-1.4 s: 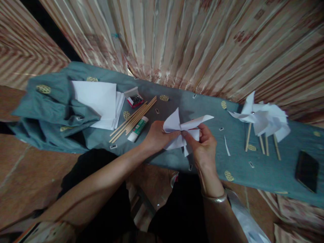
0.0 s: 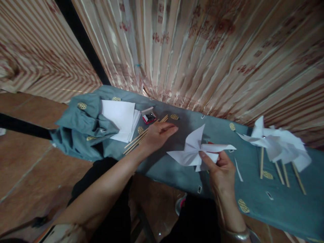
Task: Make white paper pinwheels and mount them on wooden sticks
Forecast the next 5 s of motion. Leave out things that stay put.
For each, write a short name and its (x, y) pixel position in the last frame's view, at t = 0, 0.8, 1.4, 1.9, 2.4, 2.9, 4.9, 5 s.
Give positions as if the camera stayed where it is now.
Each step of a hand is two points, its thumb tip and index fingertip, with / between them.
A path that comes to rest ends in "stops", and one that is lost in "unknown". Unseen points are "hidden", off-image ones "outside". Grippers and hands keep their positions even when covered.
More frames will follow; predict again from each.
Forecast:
white paper pinwheel: (199, 151) (199, 153) (199, 153) (203, 167) (215, 175) (218, 174) (222, 178) (220, 176)
wooden stick: hidden hidden (159, 122) (182, 145) (194, 159) (196, 163) stops
left hand: (175, 129)/(177, 131) (159, 126)/(158, 128) (160, 123)/(161, 125) (185, 148)/(180, 148) (198, 162)/(192, 162) (200, 164)/(193, 165) (200, 168)/(196, 168) (200, 168)/(196, 169)
right hand: (200, 151)/(206, 145) (201, 153)/(205, 145) (201, 154)/(207, 146) (209, 171)/(215, 161) (217, 175)/(231, 160) (225, 175)/(245, 159) (227, 180)/(255, 163) unknown

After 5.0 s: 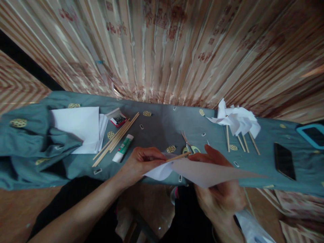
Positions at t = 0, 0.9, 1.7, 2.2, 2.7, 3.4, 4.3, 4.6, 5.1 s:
white paper pinwheel: (185, 167) (179, 154) (157, 169) stops
wooden stick: (166, 161) (160, 160) (140, 218) (146, 212) (147, 211) (147, 212) (148, 211) (147, 208) (147, 206)
left hand: (168, 163)/(167, 164) (168, 161)/(163, 165) (153, 198)/(151, 190) (155, 196)/(154, 188) (156, 194)/(154, 189) (156, 194)/(154, 188) (154, 192)/(157, 202) (151, 191)/(157, 202) (151, 189)/(158, 203)

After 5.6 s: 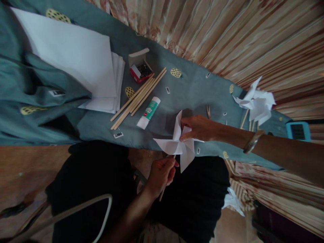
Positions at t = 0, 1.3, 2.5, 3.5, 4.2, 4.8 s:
white paper pinwheel: (179, 140) (200, 140) (255, 86) (245, 89) (247, 90) (250, 93)
wooden stick: (169, 172) (185, 182) (220, 126) (214, 127) stops
left hand: (178, 157)/(177, 167) (201, 169)/(193, 170) (225, 136)/(213, 127) (222, 134)/(211, 126) (222, 135)/(210, 127) (223, 136)/(212, 127)
right hand: (180, 139)/(184, 134) (222, 125)/(219, 110) (203, 144)/(197, 143) (232, 124)/(224, 120) (229, 126)/(223, 117) (229, 127)/(223, 120)

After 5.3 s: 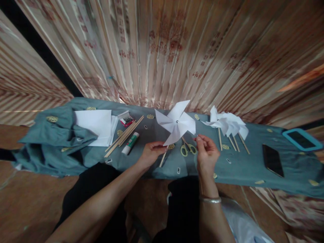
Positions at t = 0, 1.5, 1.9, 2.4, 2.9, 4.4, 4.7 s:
white paper pinwheel: (177, 122) (174, 122) (177, 123) (175, 127) (173, 123) (176, 130) (174, 126)
wooden stick: (168, 146) (167, 146) (168, 146) (164, 150) (165, 145) (163, 152) (163, 149)
left hand: (172, 149)/(168, 146) (171, 149)/(167, 146) (171, 151)/(168, 146) (165, 155)/(163, 151) (167, 151)/(165, 147) (164, 157)/(163, 153) (164, 154)/(163, 151)
right hand: (197, 138)/(198, 137) (178, 141)/(179, 138) (175, 141)/(177, 141) (189, 139)/(193, 136) (177, 141)/(179, 138) (194, 140)/(198, 137) (188, 141)/(192, 138)

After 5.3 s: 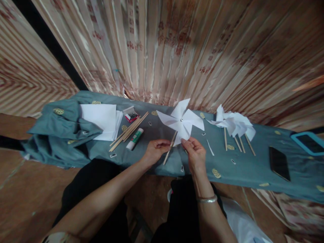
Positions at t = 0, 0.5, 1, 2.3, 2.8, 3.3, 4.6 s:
white paper pinwheel: (181, 120) (185, 122) (183, 120) (218, 120) (214, 119) stops
wooden stick: (172, 144) (174, 145) (179, 145) (224, 135) (219, 136) stops
white paper sheet: (100, 121) (100, 121) (100, 121) (100, 121) (100, 121) (100, 121) (103, 104)
left hand: (174, 149)/(171, 144) (177, 149)/(174, 145) (180, 153)/(178, 146) (163, 152)/(164, 148) (160, 157)/(161, 164) (165, 168)/(168, 164) (156, 170)/(160, 169)
right hand: (182, 140)/(184, 137) (174, 142)/(177, 141) (179, 144)/(180, 141) (217, 134)/(219, 132) unknown

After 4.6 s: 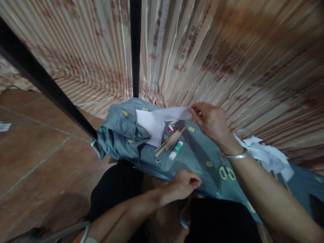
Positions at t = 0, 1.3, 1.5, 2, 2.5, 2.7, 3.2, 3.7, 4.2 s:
white paper sheet: (170, 115) (208, 167) (205, 165) (198, 160) (196, 159) (196, 159) (194, 159) (196, 159) (199, 160)
left hand: (199, 184)/(202, 184) (192, 173)/(196, 170) (191, 170)/(194, 168) (194, 184)/(202, 173) (193, 183)/(198, 169) (192, 183)/(198, 168) unknown
right hand: (190, 112)/(190, 112) (214, 185)/(210, 183) (213, 171)/(210, 170) (201, 155)/(198, 154) (199, 152)/(198, 153) (200, 152)/(198, 153) (200, 152)/(198, 152) (200, 151)/(198, 152) (199, 165)/(201, 154)

